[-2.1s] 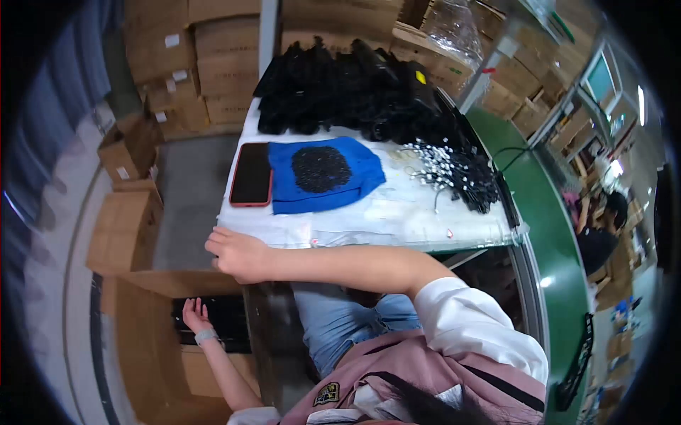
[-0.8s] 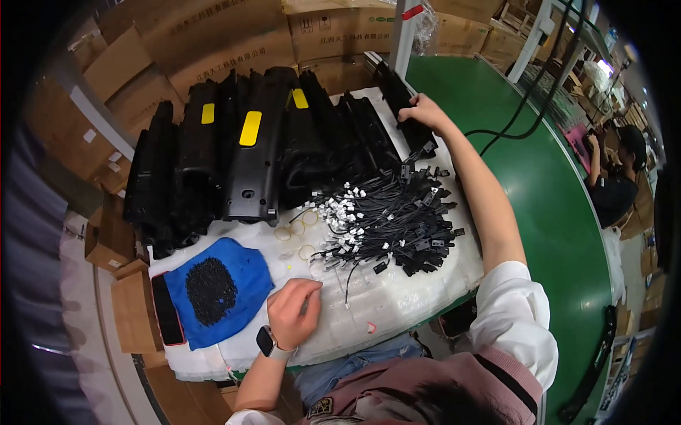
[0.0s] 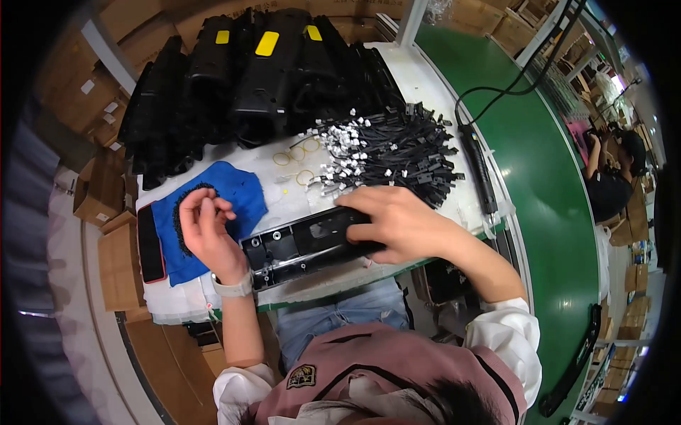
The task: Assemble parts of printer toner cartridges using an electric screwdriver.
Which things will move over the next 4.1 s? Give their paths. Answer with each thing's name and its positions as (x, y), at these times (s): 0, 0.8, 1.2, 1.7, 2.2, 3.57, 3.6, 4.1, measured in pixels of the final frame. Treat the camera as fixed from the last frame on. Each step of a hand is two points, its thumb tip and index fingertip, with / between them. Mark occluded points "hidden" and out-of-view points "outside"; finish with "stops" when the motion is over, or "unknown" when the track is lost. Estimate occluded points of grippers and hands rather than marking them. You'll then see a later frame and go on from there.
black electric screwdriver: (480, 172) (480, 172) (480, 172) (482, 166) (507, 243) (520, 280) (520, 284) (503, 273)
black plastic cartridge housing: (311, 253) (327, 219) stops
black plastic cartridge housing: (311, 244) (328, 264) stops
black sensor cable with white plug: hidden hidden hidden hidden hidden (409, 109) (409, 111) (310, 128)
left hand: (206, 200)/(206, 191) (201, 223)/(187, 217) (188, 214)/(185, 216) (187, 210)/(184, 216) (348, 262)/(343, 257) (391, 119)/(385, 114) (394, 119)/(388, 115) (292, 112)/(284, 105)
right hand: (376, 250)/(359, 230) (362, 284)/(360, 268) (460, 172)/(473, 155) (475, 162)/(489, 153) (577, 257)/(571, 180) (555, 299)/(548, 262) (557, 301)/(550, 266) (543, 287)/(534, 252)

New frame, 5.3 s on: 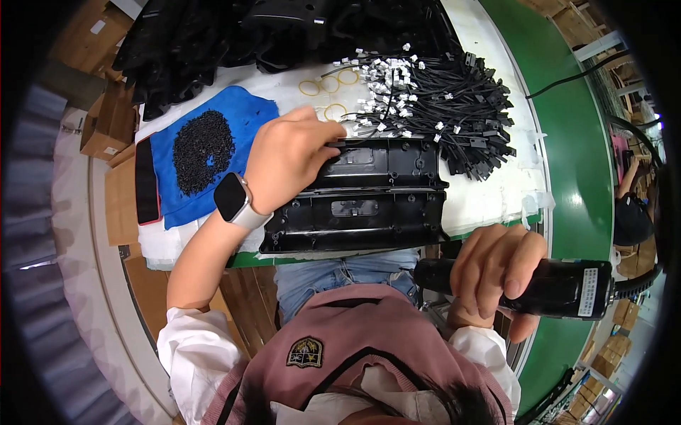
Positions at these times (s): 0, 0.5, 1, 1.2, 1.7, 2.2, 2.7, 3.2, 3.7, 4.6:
black electric screwdriver: (516, 285) (490, 119) (417, 53) (412, 54) (387, 50) (453, 85) (452, 85) (487, 112) (458, 97) (406, 59)
left hand: (332, 148)/(334, 137) (339, 158)/(332, 149) (343, 161)/(340, 153) (342, 161)/(341, 153) (341, 163)/(340, 155) (242, 123)/(240, 123) (202, 128)/(201, 131) (316, 154)/(320, 148) (312, 170)/(316, 147) (201, 142)/(193, 148)
right hand: (514, 347)/(517, 293) (483, 229)/(446, 57) (357, 88)/(354, 52) (353, 83)/(347, 46) (318, 86)/(329, 64) (466, 93)/(427, 38) (476, 98)/(427, 42) (599, 116)/(545, 22) (544, 63)/outside (345, 68)/(343, 45)

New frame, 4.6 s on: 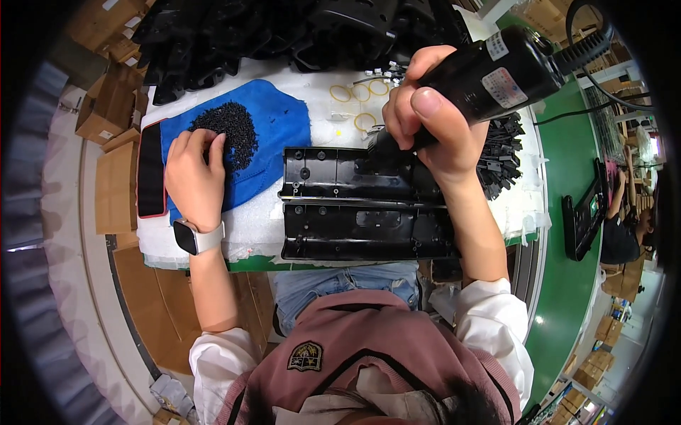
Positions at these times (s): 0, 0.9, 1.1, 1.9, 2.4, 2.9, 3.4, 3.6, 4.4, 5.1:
black electric screwdriver: (468, 93) (424, 71) (430, 76) (543, 155) (553, 179) (573, 204) (584, 293) (581, 294) (564, 295) (545, 285)
black sensor cable with white plug: hidden hidden hidden hidden hidden hidden (497, 91) (505, 99) (438, 169) (397, 220)
left hand: (220, 135)/(211, 140) (332, 170)/(325, 165) (332, 173)/(327, 168) (378, 198)/(373, 189) (382, 198)/(378, 189) (420, 228)/(433, 192) (489, 96)/(480, 85) (500, 105)/(493, 93) (422, 172)/(415, 171) (370, 239)/(386, 226)
right hand: (416, 90)/(408, 65) (355, 94)/(370, 89) (361, 100)/(372, 90) (593, 159)/(568, 111) (609, 189)/(596, 136) (618, 215)/(613, 172) (592, 317)/(598, 282) (587, 316)/(593, 283) (581, 321)/(586, 287) (574, 317)/(577, 275)

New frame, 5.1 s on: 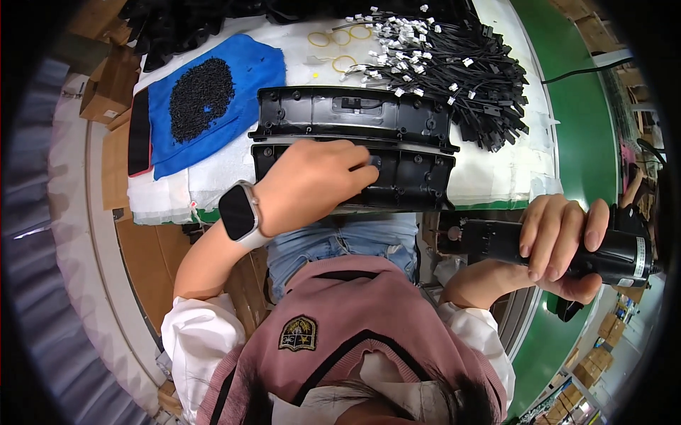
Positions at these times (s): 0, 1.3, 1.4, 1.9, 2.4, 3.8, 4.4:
black electric screwdriver: (555, 249) (536, 259) (534, 254) (475, 127) (442, 88) (501, 157) (481, 160)
black sensor cable with white plug: (375, 161) (362, 154) (361, 153) (353, 160) stops
left hand: (350, 187)/(367, 172) (346, 164)/(345, 158) (346, 166)/(345, 159) (329, 173)/(344, 165) (337, 173)/(345, 166) (192, 96)/(184, 103) (321, 186)/(323, 177)
right hand: (591, 296)/(595, 239) (547, 344)/(557, 273) (547, 340)/(557, 265) (458, 152)/(439, 50) (375, 92)/(387, 55) (565, 194)/(519, 85) (616, 209)/(577, 102)

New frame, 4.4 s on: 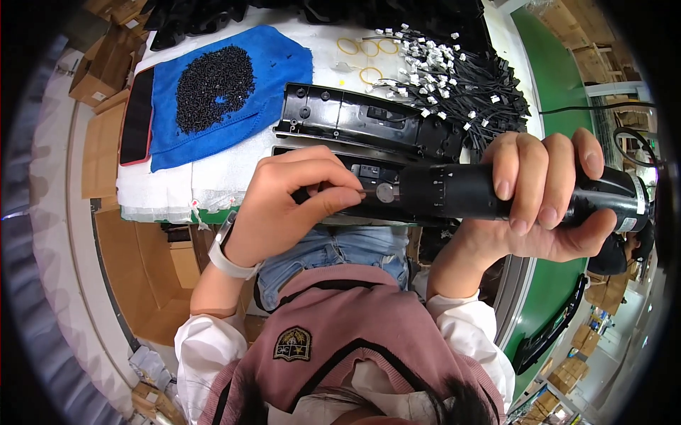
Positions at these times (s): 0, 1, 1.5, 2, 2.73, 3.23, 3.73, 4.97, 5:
black electric screwdriver: (521, 194) (510, 196) (491, 160) (505, 148) (486, 114) (492, 134) (558, 273) (533, 155) (533, 155)
black plastic cartridge housing: (372, 121) (372, 121) (372, 121) (372, 121) (372, 121) (372, 121) (372, 121) (361, 191) (361, 194)
black plastic cartridge housing: (362, 185) (362, 185) (362, 185) (362, 185) (362, 185) (362, 183) (379, 122) (371, 136) (370, 139)
black sensor cable with white plug: (379, 114) (379, 114) (379, 114) (379, 114) (379, 114) hidden hidden (365, 177) (364, 179)
black sensor cable with white plug: (370, 171) (370, 171) (370, 171) (370, 171) (370, 171) (372, 146) (373, 116) (373, 121) (371, 124)
left hand: (350, 196)/(353, 187) (337, 196)/(334, 190) (336, 202)/(328, 193) (349, 225)/(343, 182) (341, 220)/(342, 192) (345, 218)/(351, 195) (355, 160)/(350, 146) (335, 166)/(342, 147) (335, 168)/(343, 150)
right hand: (611, 238)/(599, 166) (605, 246)/(590, 155) (580, 159)/(525, 82) (557, 140)/(505, 83) (406, 110)/(412, 82) (410, 133)/(421, 105) (591, 320)/(592, 272) (502, 148)/(507, 139) (498, 148)/(503, 139)

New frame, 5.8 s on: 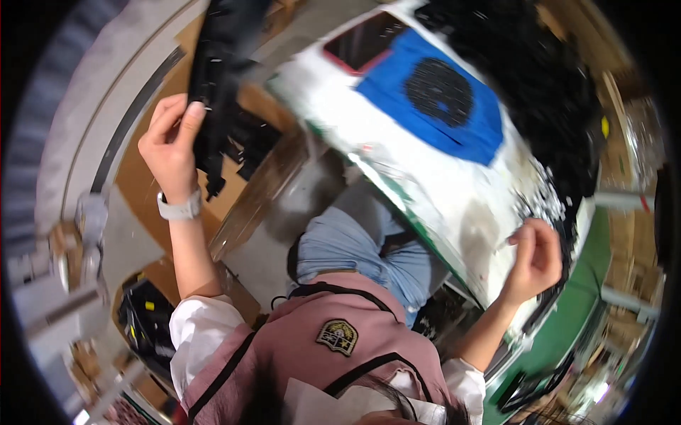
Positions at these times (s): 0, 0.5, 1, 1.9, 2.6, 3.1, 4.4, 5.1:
black plastic cartridge housing: (216, 96) (211, 181) (237, 191) hidden hidden hidden hidden hidden
black plastic cartridge housing: (232, 69) (207, 174) (241, 185) hidden hidden hidden hidden hidden
black cartridge housing with yellow label: hidden hidden hidden (593, 132) (593, 132) (593, 132) (567, 156) (523, 264)
black plastic cartridge housing: hidden hidden hidden hidden (565, 178) (571, 182) (637, 200) (601, 260)
left hand: (199, 111)/(194, 105) (209, 184)/(209, 190) (267, 190)/(267, 191) (249, 133)/(255, 131) (395, 136)/(398, 135) (411, 161)/(410, 158) (518, 179)/(518, 142) (438, 208)/(454, 210)
right hand: (524, 229)/(526, 224) (327, 154)/(323, 152) (335, 165)/(331, 161) (313, 156)/(322, 152) (572, 174)/(575, 178) (568, 175)/(576, 178) (643, 208)/(640, 213) (594, 286)/(600, 287)

